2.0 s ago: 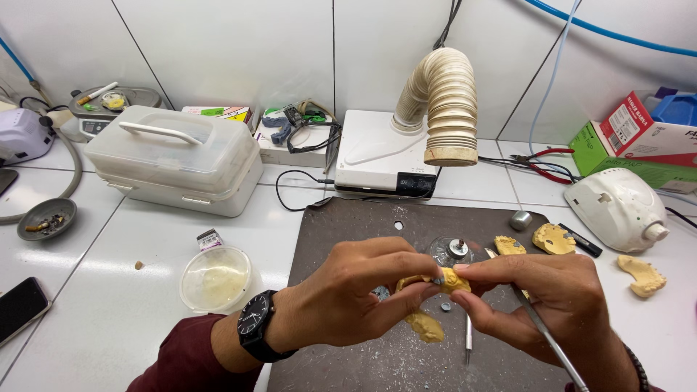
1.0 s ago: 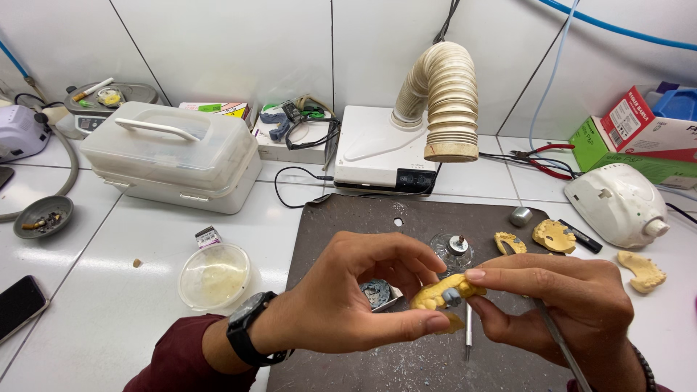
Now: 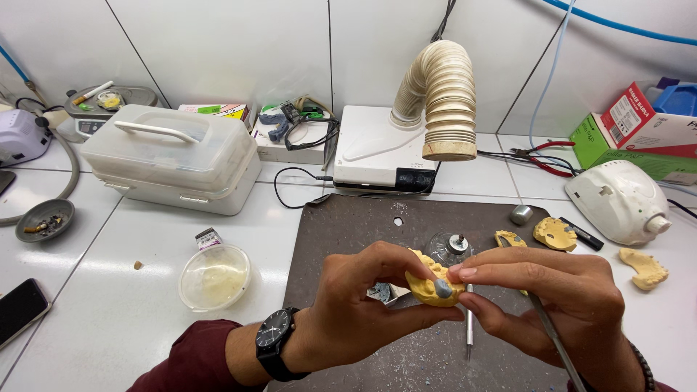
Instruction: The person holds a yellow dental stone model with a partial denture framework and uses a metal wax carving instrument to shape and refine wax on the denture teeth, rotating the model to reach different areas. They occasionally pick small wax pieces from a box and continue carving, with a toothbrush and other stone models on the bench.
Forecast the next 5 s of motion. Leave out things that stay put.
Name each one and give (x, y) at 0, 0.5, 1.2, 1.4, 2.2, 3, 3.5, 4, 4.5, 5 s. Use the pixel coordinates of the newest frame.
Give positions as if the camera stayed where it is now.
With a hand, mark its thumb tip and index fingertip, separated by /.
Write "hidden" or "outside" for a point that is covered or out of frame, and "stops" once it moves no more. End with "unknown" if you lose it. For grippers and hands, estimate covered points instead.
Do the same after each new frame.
yellow dental stone model with blue-grey wax teeth: (433, 283) (435, 281) (438, 282) (439, 284) (427, 281) (429, 278) (421, 270) (376, 269) (374, 275) (371, 288)
metal wax carving instrument: (547, 321) (542, 318) (571, 315) (584, 343) (546, 321) (558, 307) (530, 302) (481, 309) (455, 307) (446, 315)
left hand: (449, 321)/(429, 268) (444, 321)/(425, 276) (437, 316)/(421, 294) (439, 319)/(430, 288) (440, 311)/(420, 264) (446, 314)/(420, 273) (434, 298)/(414, 253) (353, 238)/(380, 225) (355, 244)/(377, 258) (363, 253)/(385, 276)
right hand: (465, 301)/(466, 265) (459, 306)/(473, 268) (591, 300)/(513, 279) (532, 297)/(499, 269) (477, 302)/(489, 280) (485, 292)/(484, 267) (460, 301)/(461, 262) (411, 291)/(417, 260) (402, 296)/(407, 272) (397, 309)/(403, 285)

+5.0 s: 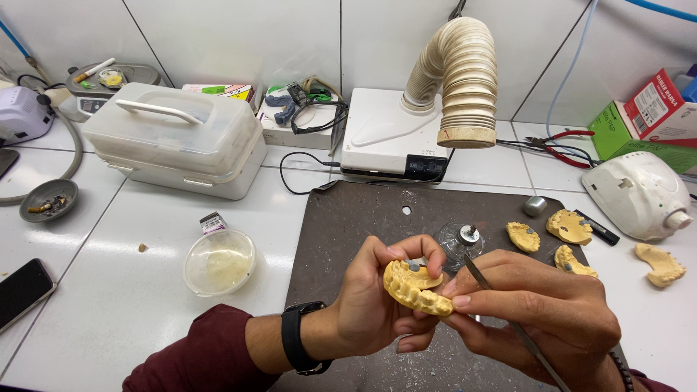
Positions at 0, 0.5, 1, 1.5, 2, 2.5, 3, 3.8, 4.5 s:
yellow dental stone model with blue-grey wax teeth: (413, 290) (407, 307) (406, 314) (451, 286) (432, 276) (428, 274) (427, 272) (423, 271) (421, 273)
metal wax carving instrument: (518, 329) (508, 348) (509, 356) (596, 291) (551, 336) (518, 341) (517, 344) (525, 345) (541, 353)
left hand: (399, 247)/(427, 274) (403, 260)/(432, 285) (409, 267)/(439, 287) (477, 329)/(464, 266) (460, 312)/(453, 271) (452, 303)/(448, 247) (446, 299)/(448, 249) (440, 297)/(440, 248) (438, 302)/(443, 246)
right hand: (447, 317)/(460, 289) (443, 343)/(449, 321) (450, 357)/(457, 340) (534, 255)/(529, 223) (479, 320)/(488, 290) (462, 310)/(474, 307) (456, 305)/(472, 309) (450, 306)/(465, 307) (453, 315)/(468, 316)

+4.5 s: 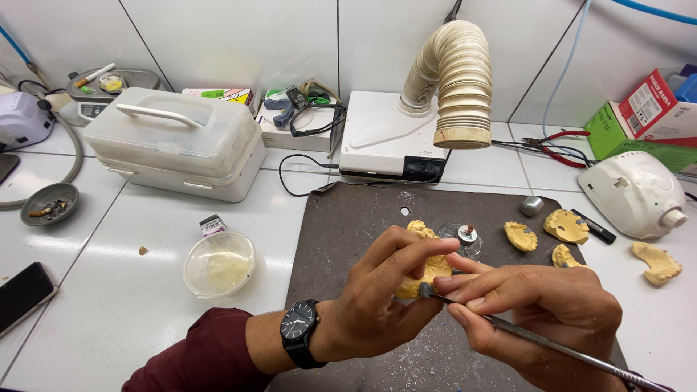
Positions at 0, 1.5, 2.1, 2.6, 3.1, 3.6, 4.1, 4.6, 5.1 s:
yellow dental stone model with blue-grey wax teeth: (428, 268) (426, 271) (435, 290) (433, 279) (420, 264) (419, 297) outside (405, 302) (396, 340)
metal wax carving instrument: (547, 342) (543, 354) (555, 347) (558, 339) (562, 332) (549, 358) outside outside outside
left hand: (445, 296)/(450, 241) (446, 300)/(447, 249) (457, 324)/(453, 274) (462, 311)/(452, 244) (450, 284)/(443, 236) (444, 337)/(431, 273) outside/(395, 339) (403, 312)/(408, 266) (383, 295)/(410, 332)
right hand: (460, 308)/(475, 309) (456, 314)/(463, 313) (490, 307)/(497, 296) (464, 340)/(453, 326) (471, 288)/(479, 267) (504, 292)/(510, 283) (439, 377)/(440, 360) (430, 331)/(429, 316) (417, 355)/(417, 329)

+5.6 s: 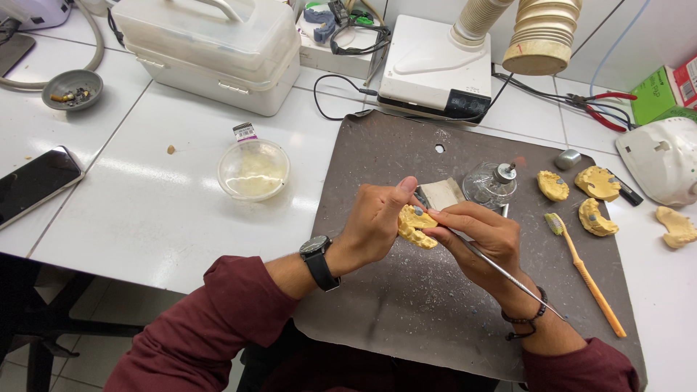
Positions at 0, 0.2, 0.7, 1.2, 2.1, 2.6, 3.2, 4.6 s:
yellow dental stone model with blue-grey wax teeth: (416, 224) (416, 223) (417, 219) (422, 213) (421, 210) (423, 213) (419, 219) (421, 232)
metal wax carving instrument: (493, 265) (493, 265) (499, 284) (503, 276) (502, 264) (497, 262) (516, 240) (500, 263)
left hand: (408, 181)/(424, 216) (408, 181)/(426, 216) (413, 190)/(437, 209) (414, 187)/(435, 201) (442, 237)/(447, 191) (442, 247)/(447, 194) (442, 250)/(426, 207) (454, 260)/(425, 224)
right hand: (428, 232)/(431, 215) (428, 232)/(432, 212) (433, 229)/(443, 211) (445, 219)/(451, 206) (445, 210)/(449, 201) (448, 207)/(451, 197) (466, 210)/(469, 201) (437, 229)/(445, 230)

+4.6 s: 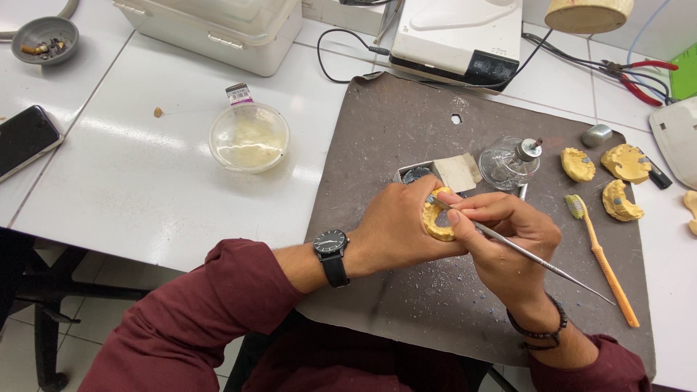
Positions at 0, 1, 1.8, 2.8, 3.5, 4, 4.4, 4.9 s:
metal wax carving instrument: (523, 252) (516, 249) (514, 250) (514, 252) (515, 257) (514, 260) (516, 260) (518, 265)

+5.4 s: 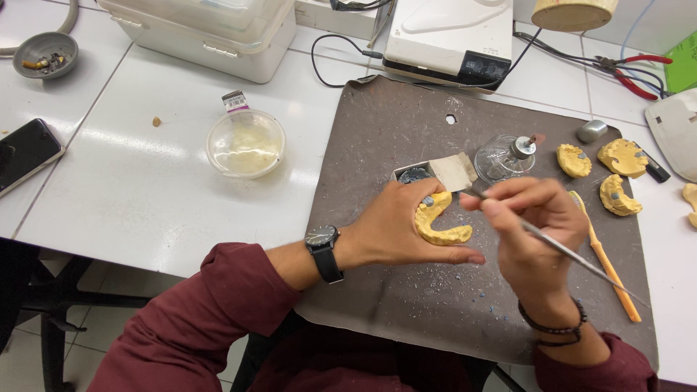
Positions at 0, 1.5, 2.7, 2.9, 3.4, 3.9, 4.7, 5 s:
yellow dental stone model with blue-grey wax teeth: (436, 221) (437, 227) (432, 235) (432, 235) (432, 238) stops
metal wax carving instrument: (559, 246) (518, 287) (504, 292) stops
left hand: (469, 266)/(435, 217) (463, 251)/(455, 197) (461, 263)/(456, 208) (461, 262)/(453, 208) (461, 265)/(455, 209) (461, 266)/(456, 210) (460, 269)/(454, 215) (459, 270)/(453, 216)
right hand: (490, 202)/(500, 208) (462, 233)/(480, 243) (445, 246)/(462, 249) stops

